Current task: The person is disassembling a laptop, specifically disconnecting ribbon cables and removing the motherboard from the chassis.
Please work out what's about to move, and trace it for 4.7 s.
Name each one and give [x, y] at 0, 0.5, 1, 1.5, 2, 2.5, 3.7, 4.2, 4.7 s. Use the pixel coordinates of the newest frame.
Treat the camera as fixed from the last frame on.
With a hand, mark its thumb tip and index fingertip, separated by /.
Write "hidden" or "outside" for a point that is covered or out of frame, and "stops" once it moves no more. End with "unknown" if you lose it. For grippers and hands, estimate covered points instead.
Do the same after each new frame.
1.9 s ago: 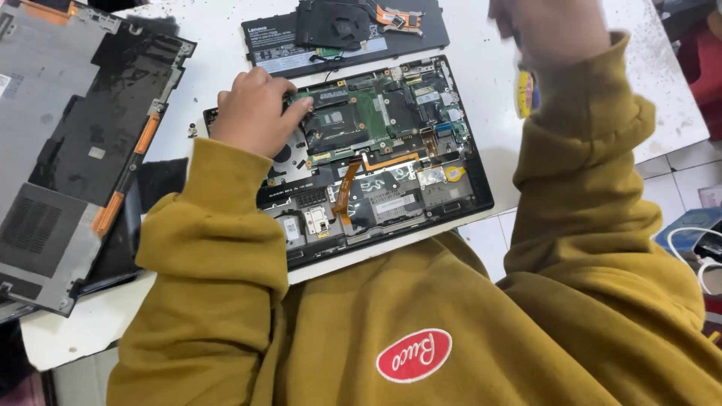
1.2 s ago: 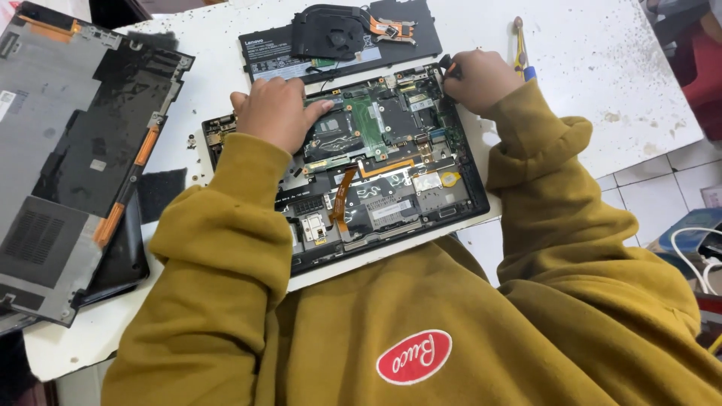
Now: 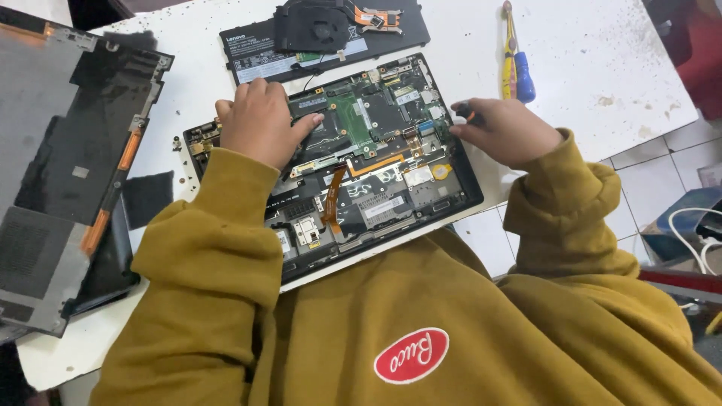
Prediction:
black and orange screwdriver: [465, 112] [460, 126] [461, 127] [460, 129] [458, 128] [433, 120] [447, 149] [464, 155] [458, 133]
left hand: [313, 112]/[284, 106] [316, 90]/[293, 113] [300, 86]/[292, 115] [298, 87]/[289, 117] [300, 90]/[291, 118] [303, 88]/[289, 113] [345, 92]/[315, 104] stops
right hand: [452, 125]/[458, 115] [459, 137]/[457, 123] [458, 135]/[468, 138] [459, 138]/[469, 140] [458, 137]/[467, 134] [444, 129]/[441, 120] [460, 156]/[437, 146] [477, 163]/[448, 135] [461, 139]/[461, 131]

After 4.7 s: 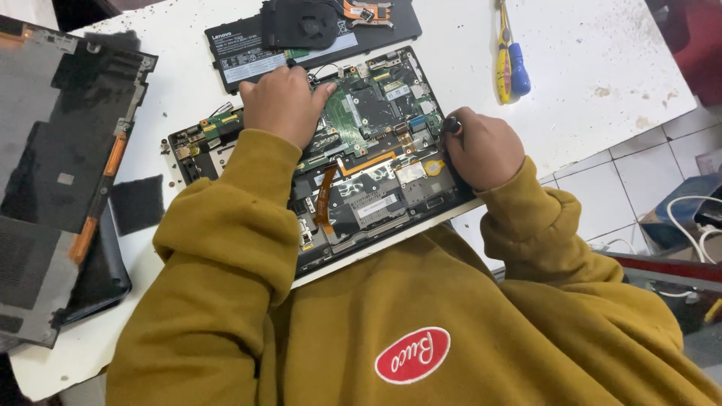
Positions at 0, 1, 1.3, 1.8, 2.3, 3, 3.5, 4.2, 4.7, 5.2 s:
black and orange screwdriver: [451, 126] [410, 27] [410, 25] [415, 28] [416, 29] [428, 22] [414, 30] [396, 55] [387, 52] [427, 26]
right hand: [455, 132]/[455, 124] [402, 33]/[414, 38] [405, 32]/[414, 39] [406, 31]/[413, 35] [400, 37]/[412, 42] [412, 35]/[420, 36] [408, 37]/[410, 41] [418, 66]/[415, 62] [416, 63]/[413, 59] [446, 40]/[437, 36]

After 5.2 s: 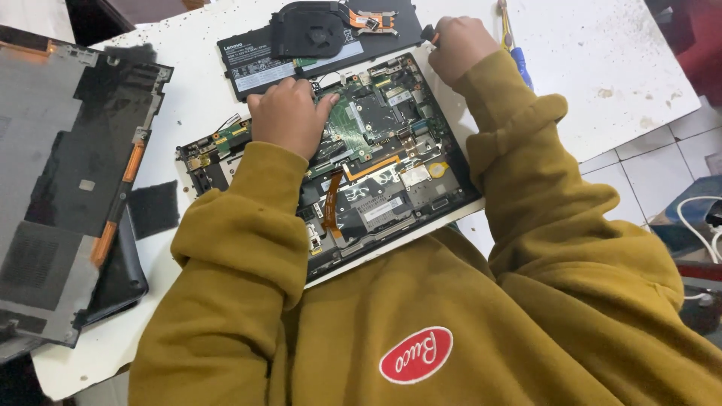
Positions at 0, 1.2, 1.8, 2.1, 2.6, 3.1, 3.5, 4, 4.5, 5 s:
black and orange screwdriver: [430, 35] [414, 44] [415, 44] [415, 45] [414, 46] [317, 180] [310, 170] [311, 175] [313, 191] [314, 205]
left hand: [336, 93]/[308, 108] [339, 88]/[311, 103] [335, 89]/[309, 104] [330, 96]/[308, 107] [311, 119]/[307, 98] stops
right hand: [448, 48]/[439, 44] [415, 50]/[411, 53] [418, 49]/[411, 52] [415, 52]/[413, 51] [411, 55]/[412, 48] [335, 172]/[310, 170] [324, 168]/[315, 161] [326, 173]/[310, 168] [323, 184]/[313, 175] [327, 197]/[316, 188]

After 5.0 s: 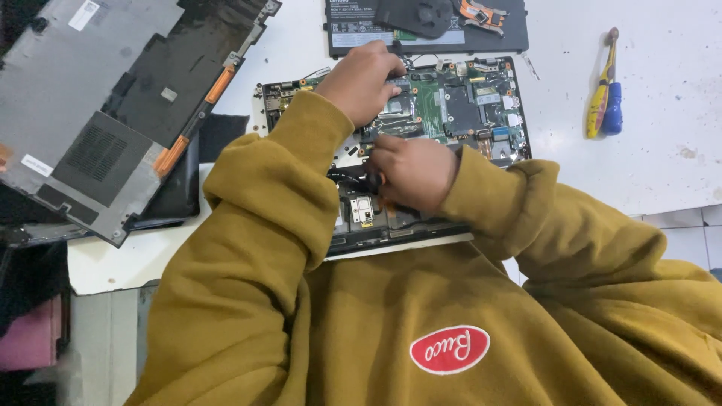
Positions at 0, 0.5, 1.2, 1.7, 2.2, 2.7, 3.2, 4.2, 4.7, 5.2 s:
black and orange screwdriver: [372, 180] [436, 106] [525, 56] [514, 59] [510, 60] [511, 58] [512, 58] [540, 110] [536, 161] [538, 167]
left hand: [397, 89]/[401, 74] [413, 83]/[405, 70] [440, 73]/[409, 86] [437, 72]/[407, 87] [437, 69]/[405, 86] [438, 71]/[405, 84] [434, 71]/[403, 85] [428, 158]/[423, 78] [424, 157]/[412, 95] [427, 153]/[412, 106]
right hand: [387, 175]/[380, 164] [434, 111]/[424, 104] [520, 60]/[510, 60] [524, 70]/[507, 62] [519, 71]/[510, 61] [524, 71]/[511, 61] [525, 75]/[513, 63] [528, 115]/[523, 105] [522, 163]/[523, 142] [538, 172]/[527, 135]

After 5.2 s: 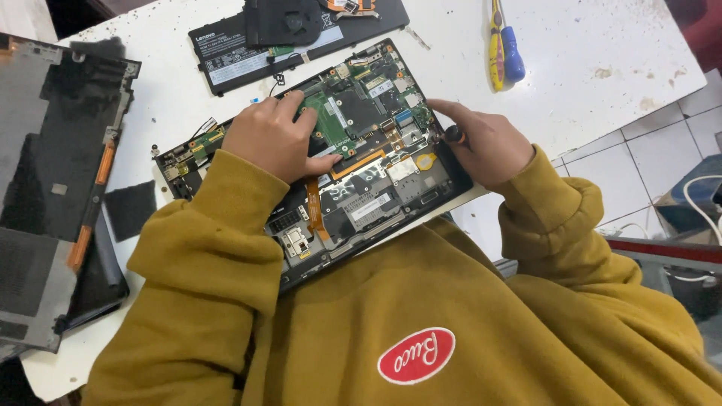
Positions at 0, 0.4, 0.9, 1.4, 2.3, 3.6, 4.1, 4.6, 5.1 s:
black and orange screwdriver: [453, 135] [464, 155] [452, 167] [448, 171] [448, 169] [422, 138] [457, 134] [429, 81] [404, 94]
left hand: [339, 158]/[305, 119] [338, 162]/[306, 124] [338, 156]/[329, 135] [339, 151]/[323, 141] [331, 141]/[311, 157] [343, 152]/[322, 147] [342, 156]/[341, 141] [375, 156]/[385, 121] [383, 168]/[395, 137]
right hand: [455, 141]/[433, 107] [462, 157]/[444, 147] [449, 168]/[447, 148] [446, 170]/[446, 151] [450, 173]/[446, 148] [423, 156]/[394, 140] [437, 143]/[420, 113] [434, 53]/[420, 61] [392, 79]/[400, 76]

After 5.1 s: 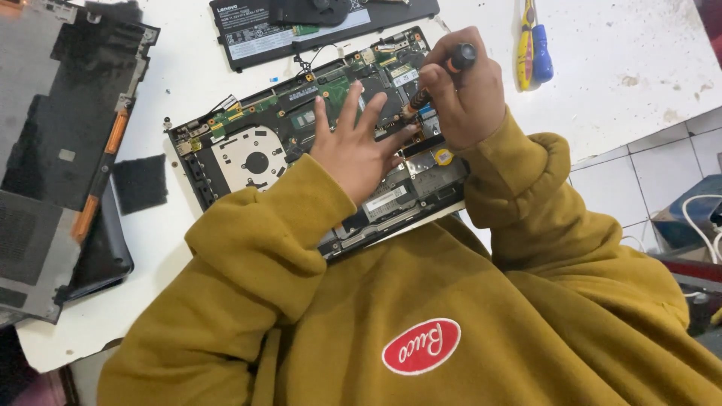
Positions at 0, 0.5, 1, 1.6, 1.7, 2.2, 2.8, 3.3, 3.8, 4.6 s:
black and orange screwdriver: [435, 82] [434, 82] [429, 79] [424, 86] [422, 71] [411, 71] [420, 65] [428, 69] [435, 74] [423, 81]
right hand: [427, 65]/[432, 64] [424, 63]/[432, 63] [401, 73]/outside [431, 67]/[400, 22] [435, 58]/[403, 17] [416, 52]/[409, 8] [425, 54]/[435, 0] [433, 55]/outside [436, 56]/outside [426, 69]/[448, 3]

